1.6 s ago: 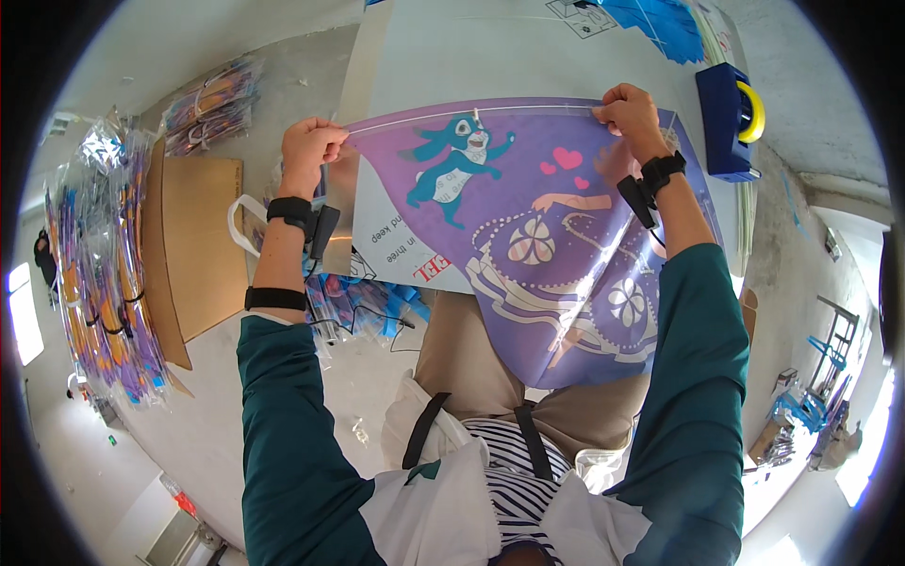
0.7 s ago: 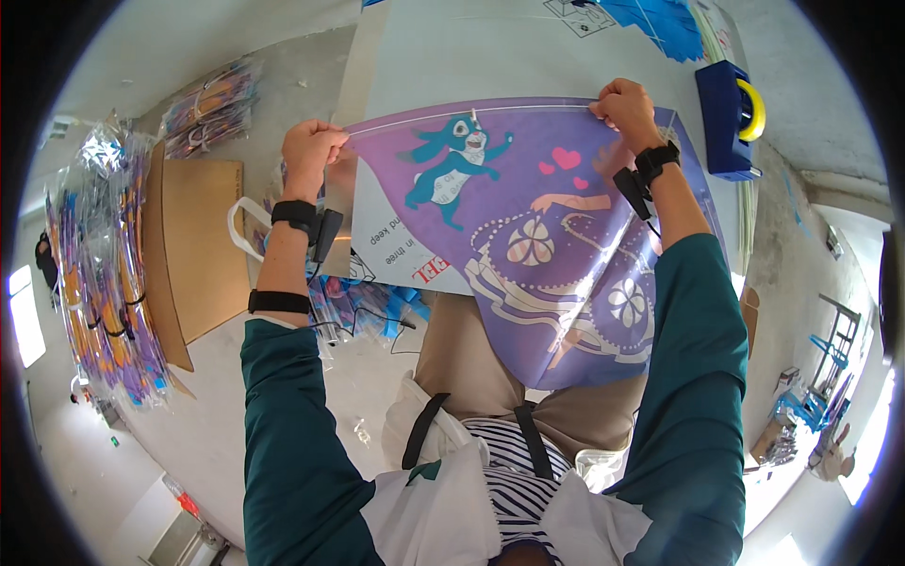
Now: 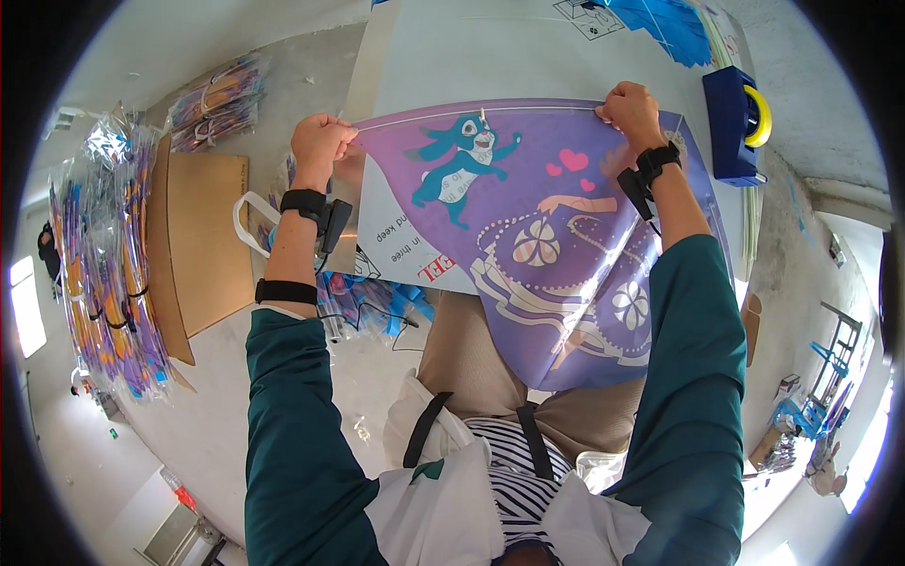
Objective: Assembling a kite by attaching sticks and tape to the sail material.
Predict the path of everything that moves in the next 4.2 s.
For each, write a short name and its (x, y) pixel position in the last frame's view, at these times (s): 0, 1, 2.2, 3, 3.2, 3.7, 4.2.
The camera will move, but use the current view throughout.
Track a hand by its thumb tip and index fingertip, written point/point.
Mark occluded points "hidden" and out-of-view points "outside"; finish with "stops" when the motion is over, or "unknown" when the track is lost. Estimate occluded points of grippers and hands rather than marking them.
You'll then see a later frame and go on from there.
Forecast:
purple princess kite sail: (615, 241) (619, 241) (621, 242) (626, 256) stops
left hand: (353, 129)/(347, 129) (356, 129)/(336, 142) (476, 189)/(448, 119) unknown
right hand: (602, 108)/(606, 106) (605, 113)/(618, 118) (613, 110)/(622, 119) (493, 157)/(518, 108) (528, 151)/(558, 107) (508, 142)/(534, 98) (501, 150)/(512, 104)

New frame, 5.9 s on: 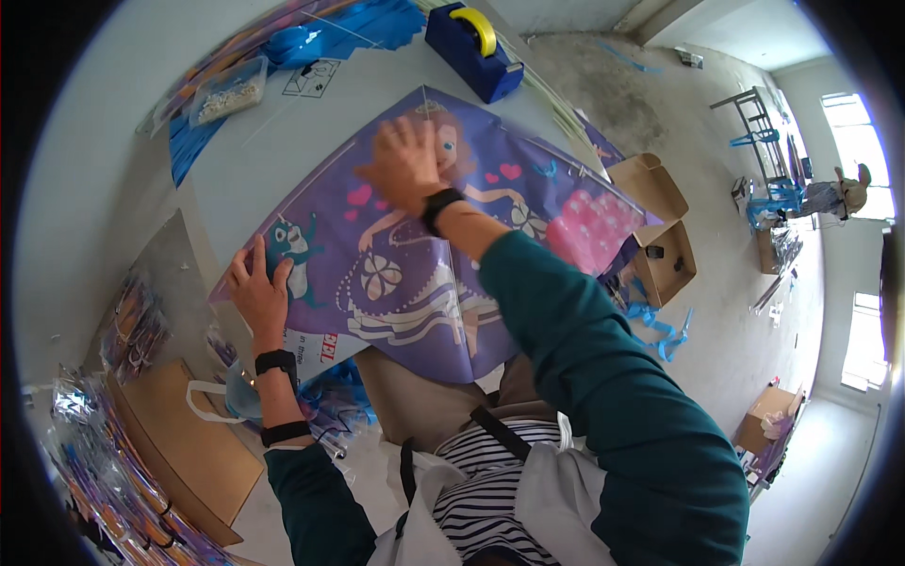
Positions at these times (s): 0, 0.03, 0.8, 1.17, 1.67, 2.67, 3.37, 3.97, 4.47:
piece of clear tape: hidden hidden (511, 67) (511, 68) (519, 65) (297, 202) stops
left hand: (288, 257)/(263, 235) (283, 261)/(258, 238) (286, 260)/(259, 234) (282, 264)/(257, 238) (289, 255)/(262, 232) (283, 263)/(253, 241) (313, 246)/(296, 219) (318, 232)/(296, 207) (323, 233)/(295, 210)
right hand: (361, 175)/(366, 141) (376, 160)/(383, 132) (516, 57)/(515, 65) (511, 72)/(509, 81) (523, 87)/(524, 91) (295, 200)/(299, 199) (293, 197)/(296, 198) (293, 194)/(296, 193) (299, 193)/(290, 189)

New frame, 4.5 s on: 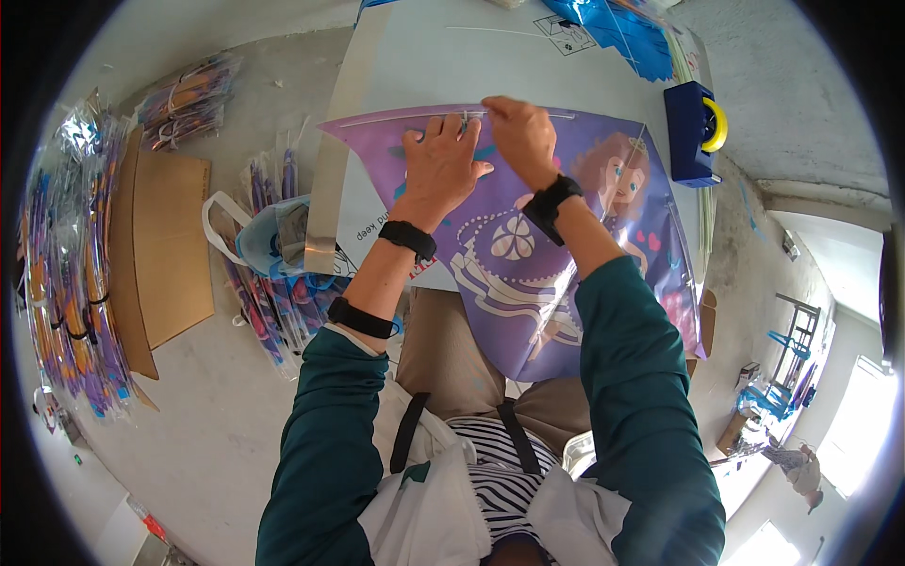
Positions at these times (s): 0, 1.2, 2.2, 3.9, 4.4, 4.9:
piece of clear tape: hidden hidden (701, 167) (647, 194) (614, 209) (491, 233)
left hand: (483, 162)/(477, 123) (472, 165)/(467, 119) (462, 161)/(460, 116) (475, 159)/(471, 113) (531, 193)/(524, 179) (478, 224)/(480, 229)
right hand: (492, 113)/(485, 102) (478, 142)/(476, 124) (709, 163)/(704, 165) (677, 198)/(673, 195) (625, 210)/(618, 215) (511, 236)/(498, 225)

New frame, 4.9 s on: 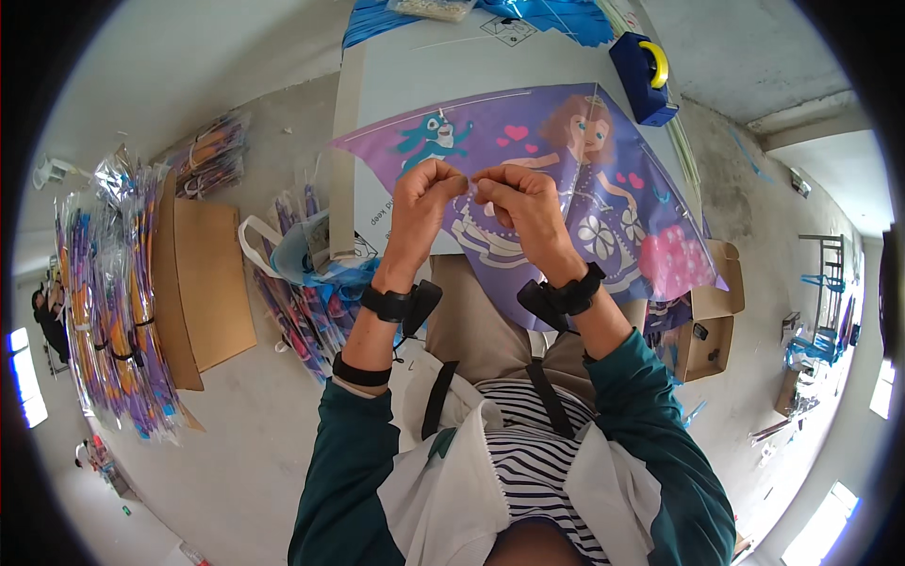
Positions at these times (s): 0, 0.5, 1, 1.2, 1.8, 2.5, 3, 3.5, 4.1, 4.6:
piece of clear tape: (471, 185) (416, 115) (428, 114) (429, 111) (429, 112) (429, 110) hidden hidden hidden hidden
left hand: (459, 181)/(462, 185) (419, 114)/(416, 118) (425, 112)/(419, 114) (426, 110)/(420, 112) (426, 111)/(420, 114) (421, 109)/(409, 111) (446, 145)/(430, 118) (459, 139)/(426, 107) (450, 138)/(426, 111) (460, 295)/(449, 274)
right hand: (486, 182)/(476, 178) (585, 250)/(577, 248) (595, 268)/(588, 267) (594, 271)/(587, 270) (590, 272)/(583, 271) (591, 276)/(584, 275) (587, 277)/(580, 275) (594, 278)/(587, 276) (607, 290)/(600, 288) (620, 298)/(622, 295)

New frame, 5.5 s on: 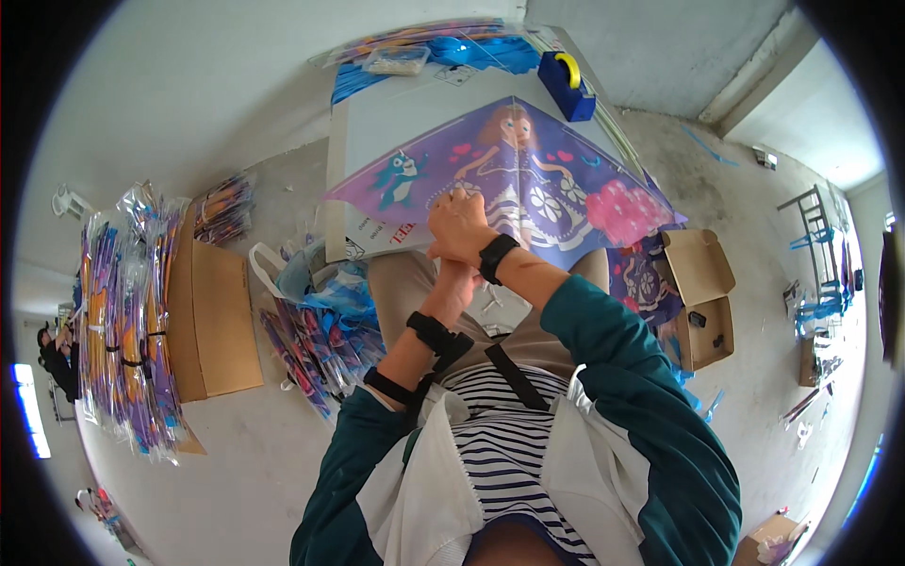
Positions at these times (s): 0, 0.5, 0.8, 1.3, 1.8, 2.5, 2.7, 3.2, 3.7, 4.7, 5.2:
purple princess kite sail: (516, 180) (509, 177) (465, 183) (460, 69) (492, 164) (471, 176) (470, 175) (473, 177) (471, 182) stops
left hand: (471, 233)/(472, 230) (487, 271)/(489, 255) (455, 251)/(485, 252) (407, 222)/(452, 234) (352, 194)/(363, 208) (359, 218)/(342, 208) (360, 226)/(344, 211) (362, 226)/(348, 212) (350, 231)/(337, 221) (404, 244)/(391, 214) (460, 162)/(445, 129)
right hand: (435, 252)/(441, 220) (435, 205)/(433, 203) (409, 94)/(398, 91) (578, 51)/(562, 44) (570, 218)/(568, 215) (574, 211)/(566, 207) (591, 210)/(583, 212) (587, 196)/(583, 196) (626, 202)/(613, 215) (656, 210)/(656, 217) (493, 155)/(507, 123)

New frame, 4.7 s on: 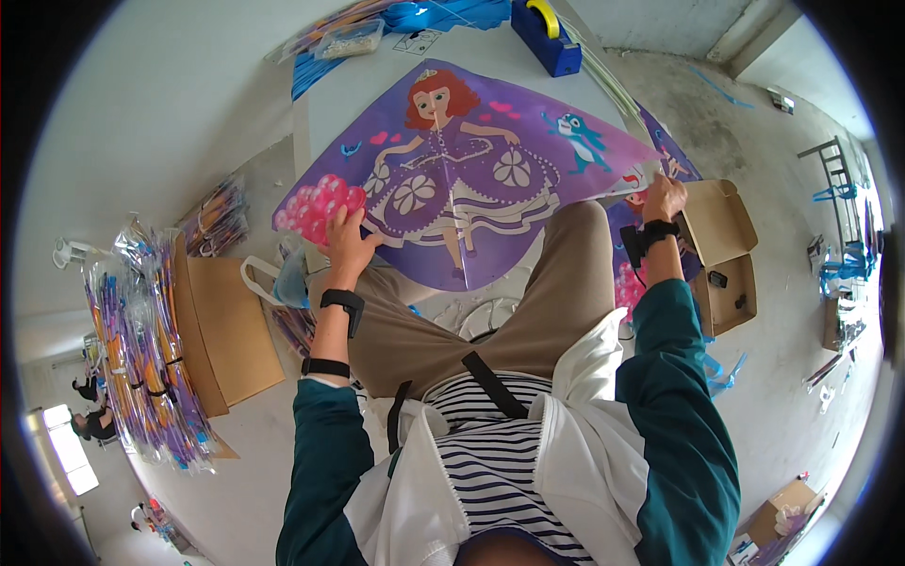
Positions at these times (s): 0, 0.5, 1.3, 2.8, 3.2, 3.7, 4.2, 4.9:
purple princess kite sail: (445, 166) (437, 170) (437, 170) (437, 170) (437, 170) (437, 170) (437, 170) (419, 156)
left hand: (377, 242)/(359, 212) (420, 144)/(398, 111) (418, 124)/(413, 95) (426, 130)/(415, 100) (424, 129)/(411, 99) (381, 168)/(362, 138) (393, 213)/(371, 165) (420, 195)/(403, 156)
right hand: (657, 170)/(657, 177) (456, 130)/(468, 90) (433, 130)/(435, 95) (435, 109)/(431, 82) (435, 107)/(432, 79) (489, 118)/(495, 85) (523, 150)/(531, 111) (452, 180)/(448, 141)

